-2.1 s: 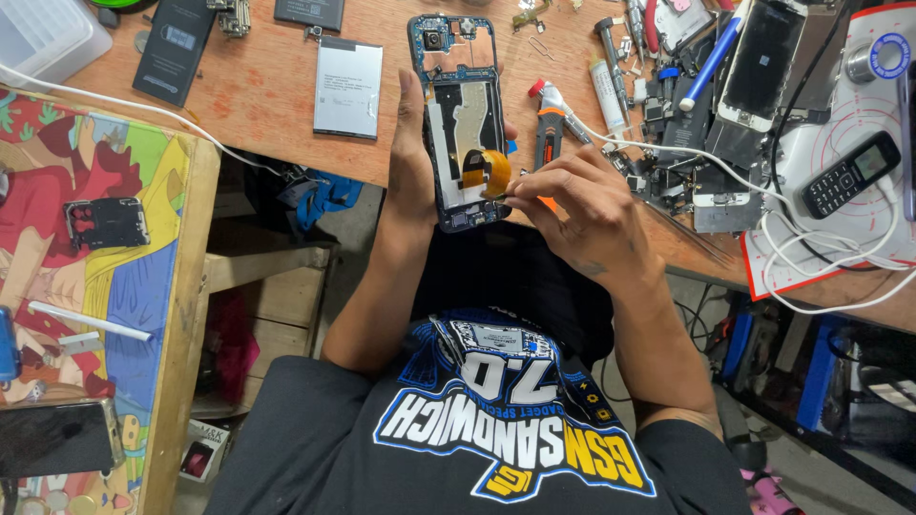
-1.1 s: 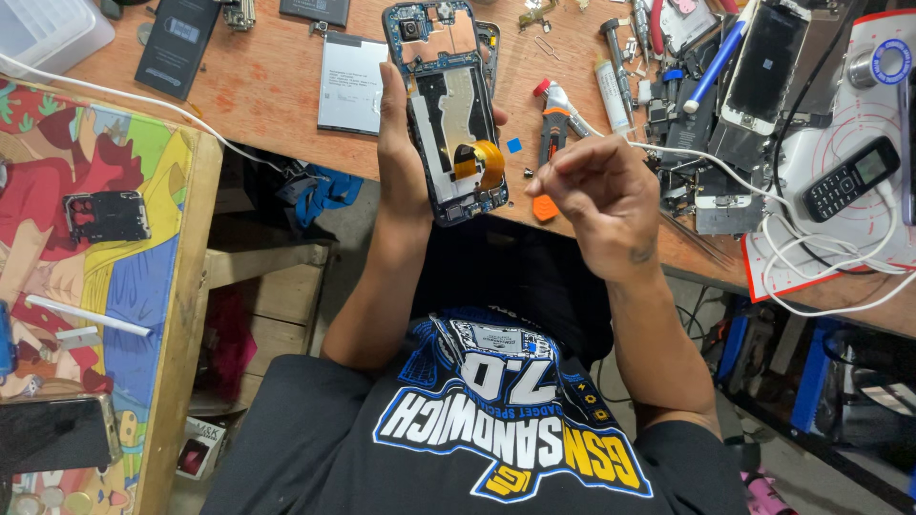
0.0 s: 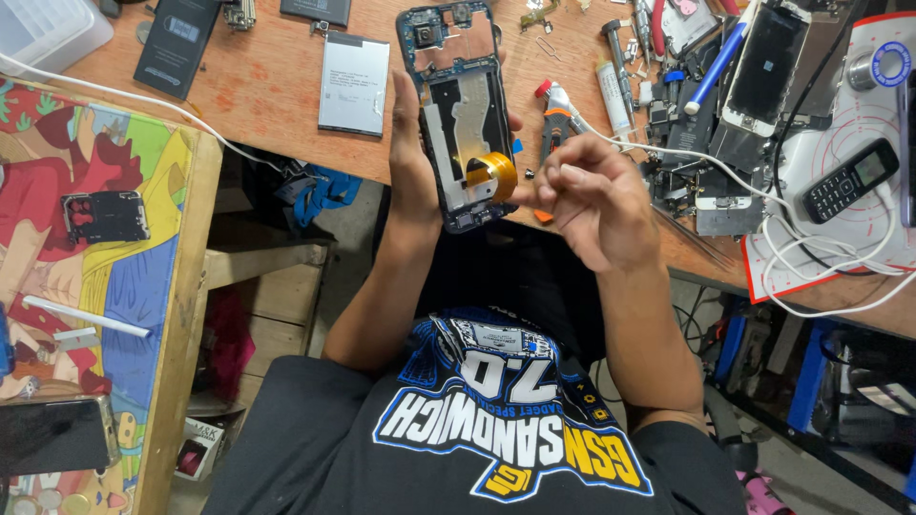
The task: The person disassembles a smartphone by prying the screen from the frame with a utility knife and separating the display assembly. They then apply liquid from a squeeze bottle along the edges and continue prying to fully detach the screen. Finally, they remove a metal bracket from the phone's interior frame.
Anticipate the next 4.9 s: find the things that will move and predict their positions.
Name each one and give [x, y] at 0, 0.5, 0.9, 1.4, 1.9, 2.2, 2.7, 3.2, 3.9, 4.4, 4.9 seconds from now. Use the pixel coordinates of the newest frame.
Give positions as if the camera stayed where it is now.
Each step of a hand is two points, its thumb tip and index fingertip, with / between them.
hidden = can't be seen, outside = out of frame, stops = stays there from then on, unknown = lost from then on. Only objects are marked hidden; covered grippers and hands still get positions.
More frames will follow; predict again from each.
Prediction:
smartphone with cracked black screen and exposed internals: [458, 117] [456, 116] [462, 116] [449, 113] [448, 115] [454, 114] [457, 114] [469, 102] [497, 87] [499, 85] [514, 82]
left hand: [392, 84]/[489, 58] [390, 67]/[481, 57] [404, 71]/[496, 99] [383, 63]/[475, 73] [385, 63]/[475, 69] [394, 62]/[478, 66] [399, 66]/[488, 76] [417, 87]/[488, 92] [528, 132]/[483, 55] [529, 132]/[480, 56] [441, 65]/[495, 78]
right hand: [569, 172]/[563, 157] [512, 195]/[531, 181] [512, 196]/[522, 185] [508, 194]/[511, 185] [509, 197]/[513, 190] [504, 192]/[526, 169] [507, 196]/[497, 179] [479, 214]/[504, 161] [542, 180]/[521, 150] [543, 174]/[521, 149] [600, 137]/[513, 120]

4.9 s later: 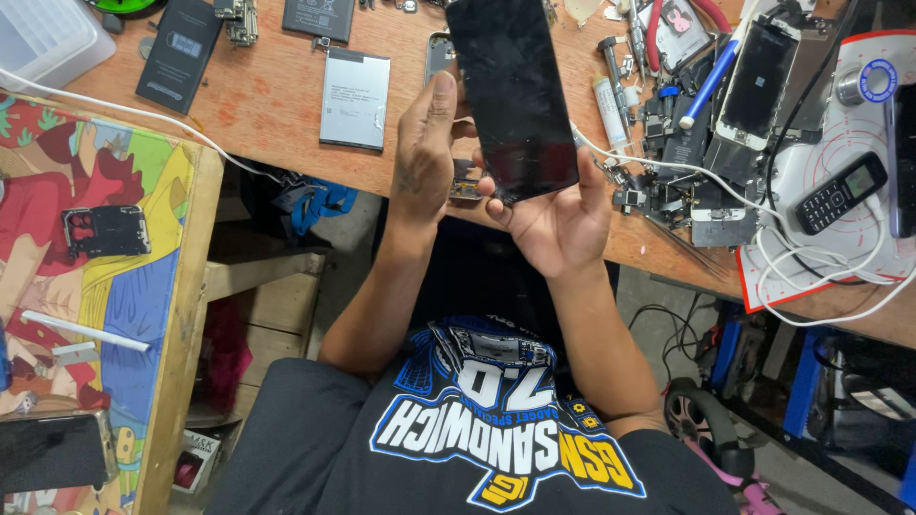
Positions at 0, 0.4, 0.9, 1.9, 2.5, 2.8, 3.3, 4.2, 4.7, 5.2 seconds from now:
smartphone with cracked black screen and exposed internals: [512, 94] [480, 107] [485, 87] [453, 61] [452, 67] [455, 68] [455, 68] [458, 72] [454, 74] [473, 83]
translucent squeeze bottle with needle tip: [581, 9] [581, 9] [581, 9] outside [560, 104] [550, 120] [546, 127] [561, 116] [552, 121] [554, 147]
left hand: [442, 79]/[494, 90] [432, 79]/[476, 103] [435, 84]/[506, 71] [417, 73]/[465, 35] [400, 66]/[475, 39] [405, 66]/[479, 45] [408, 70]/[480, 51] [427, 73]/[455, 51] [421, 72]/[462, 63] [415, 79]/[495, 66]
right hand: [596, 147]/[512, 131] [550, 163]/[506, 161] [549, 156]/[514, 163] outside [550, 127]/[536, 85] [552, 142]/[529, 105] [548, 147]/[524, 112] [542, 147]/[560, 85] [535, 148]/[548, 91] [549, 175]/[535, 127]

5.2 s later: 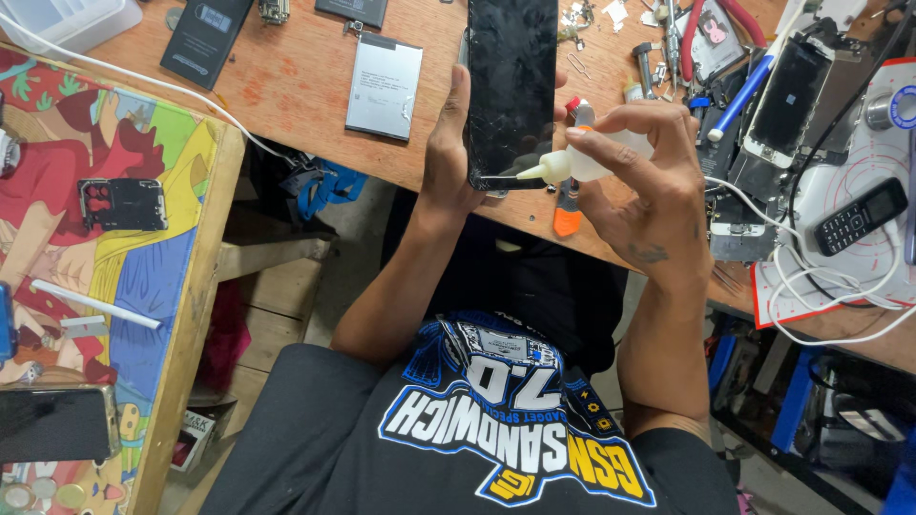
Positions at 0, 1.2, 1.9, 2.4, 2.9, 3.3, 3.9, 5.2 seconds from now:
smartphone with cracked black screen and exposed internals: [512, 83] [489, 76] [473, 82] [468, 81] [475, 84] [481, 84] [486, 86] [494, 86]
translucent squeeze bottle with needle tip: [598, 157] [663, 69] [643, 39] [635, 40] stops
orange and black utility knife: [568, 196] [568, 196] [568, 196] [568, 196] [605, 166] [635, 215] [577, 222] [580, 220]
left hand: [453, 73]/[537, 67] [444, 71]/[506, 48] [438, 87]/[492, 52] [425, 80]/[485, 40] [426, 81]/[487, 48] [426, 80]/[497, 54] [437, 87]/[507, 65] [452, 97]/[506, 73]
right hand: [582, 183]/[576, 134] [624, 91]/[670, 54] [603, 48]/[652, 21] [564, 168]/[608, 153] [605, 172]/[626, 140] [619, 271]/[599, 200] [530, 216]/[524, 183] [523, 207]/[510, 186]

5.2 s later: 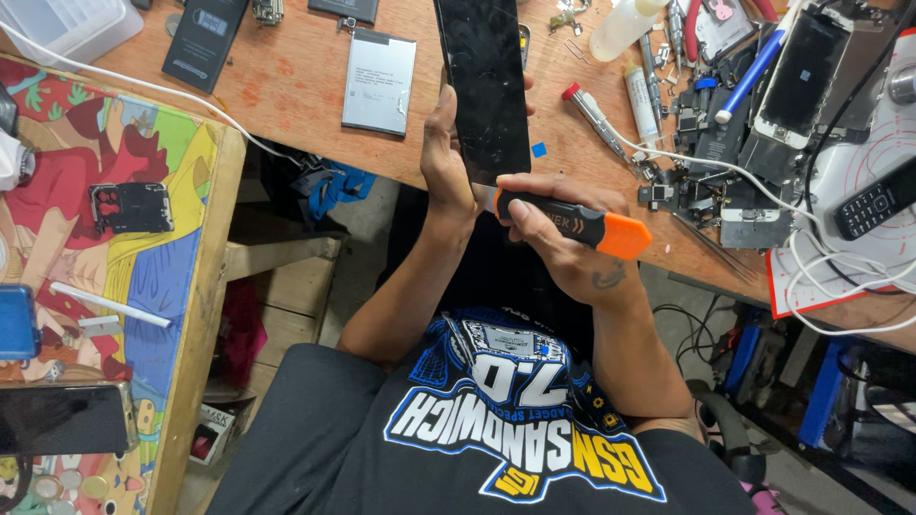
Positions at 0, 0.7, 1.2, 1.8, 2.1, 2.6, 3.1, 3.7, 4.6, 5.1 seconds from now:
smartphone with cracked black screen and exposed internals: [485, 82] [440, 84] [423, 85] [479, 86] [483, 85] [458, 84] [430, 89] [444, 92] [475, 89] [475, 91]
orange and black utility knife: [563, 217] [526, 262] [541, 248] [576, 207] [574, 205] [558, 238] [529, 259] [597, 228] [580, 222] [574, 233]
left hand: [443, 94]/[498, 67] [420, 106]/[431, 58] [409, 109]/[418, 64] [442, 105]/[489, 63] [443, 107]/[495, 74] [436, 106]/[464, 69] [425, 119]/[426, 73] [424, 114]/[436, 61] [430, 108]/[495, 68] [440, 111]/[480, 67]
right hand: [517, 204]/[504, 183] [494, 238]/[488, 198] [496, 230]/[498, 190] [521, 205]/[510, 183] [518, 199]/[510, 185] [507, 208]/[507, 187] [500, 211]/[506, 184] [541, 201]/[548, 174] [516, 209]/[518, 188] [507, 215]/[512, 193]

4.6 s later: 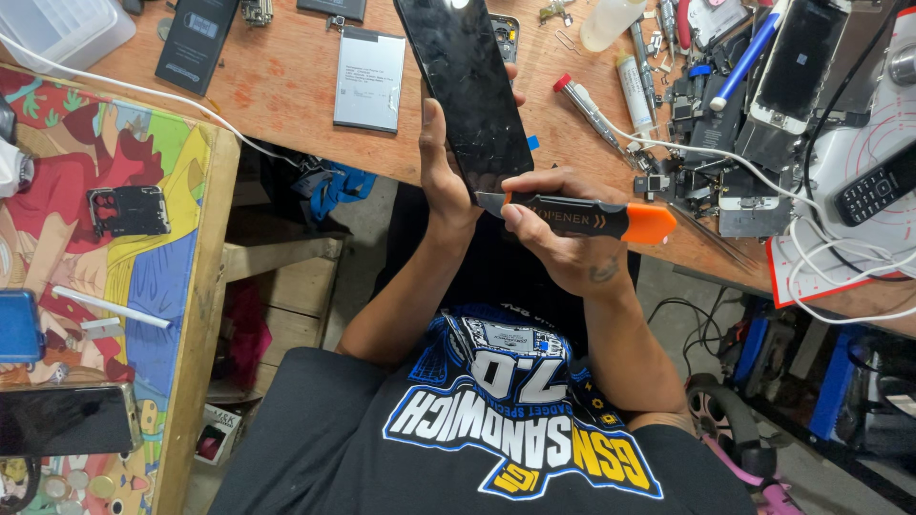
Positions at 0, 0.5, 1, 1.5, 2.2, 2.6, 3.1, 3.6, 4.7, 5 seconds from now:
smartphone with cracked black screen and exposed internals: [467, 86] [467, 88] [416, 90] [425, 86] [427, 90] [426, 87] [446, 88] [476, 91] [437, 89] [431, 95]
orange and black utility knife: [575, 217] [569, 228] [527, 266] [535, 250] [534, 240] [620, 219] [617, 216] [603, 203] [568, 241] [557, 240]
left hand: [422, 107]/[487, 65] [431, 109]/[472, 64] [414, 127]/[417, 70] [431, 125]/[416, 62] [456, 117]/[393, 74] [439, 120]/[414, 72] [443, 110]/[450, 65] [463, 127]/[476, 73] [474, 128]/[403, 57] [469, 126]/[407, 63]
right hand: [511, 206]/[513, 184] [502, 212]/[506, 190] [495, 213]/[500, 198] [500, 203]/[509, 186] [518, 184]/[521, 173] [555, 190]/[573, 165] [545, 202]/[555, 181] [534, 206]/[536, 189] [521, 183]/[537, 175] [521, 179]/[535, 169]

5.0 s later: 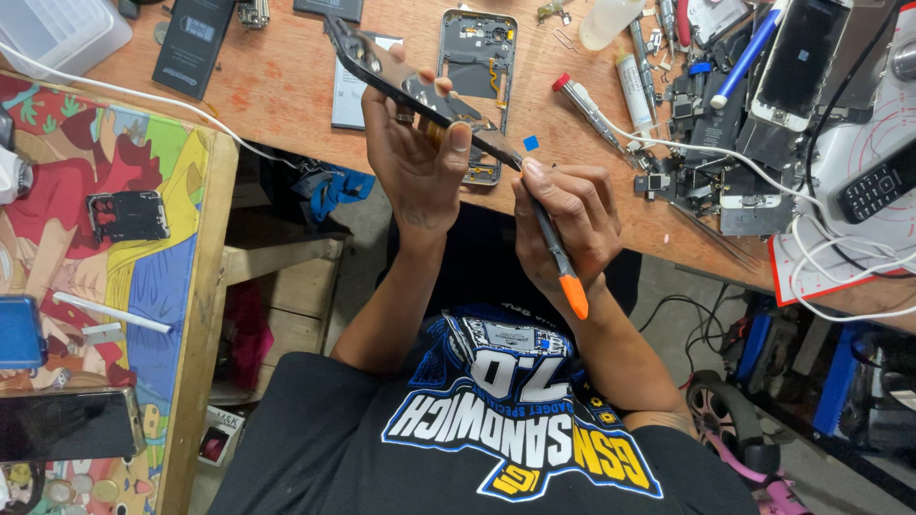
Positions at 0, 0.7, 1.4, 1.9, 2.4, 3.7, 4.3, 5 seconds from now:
smartphone with cracked black screen and exposed internals: [424, 94] [415, 98] [422, 115] [427, 123] [423, 104] [436, 100] [441, 86] [442, 95]
orange and black utility knife: [552, 240] [574, 217] [549, 232] [533, 228] [596, 186] [592, 210] [587, 216] [567, 222]
left hand: [462, 126]/[399, 63] [459, 123]/[399, 60] [472, 134]/[407, 89] [477, 136]/[409, 102] [463, 132]/[407, 71] [497, 143]/[432, 62] [507, 161]/[425, 54] [502, 172]/[486, 89]
right hand: [516, 178]/[529, 169] [509, 176]/[527, 164] [516, 165]/[527, 161] [517, 162]/[525, 164] [525, 172]/[546, 149] [533, 171]/[551, 160] [524, 173]/[542, 163] [507, 179]/[528, 165]

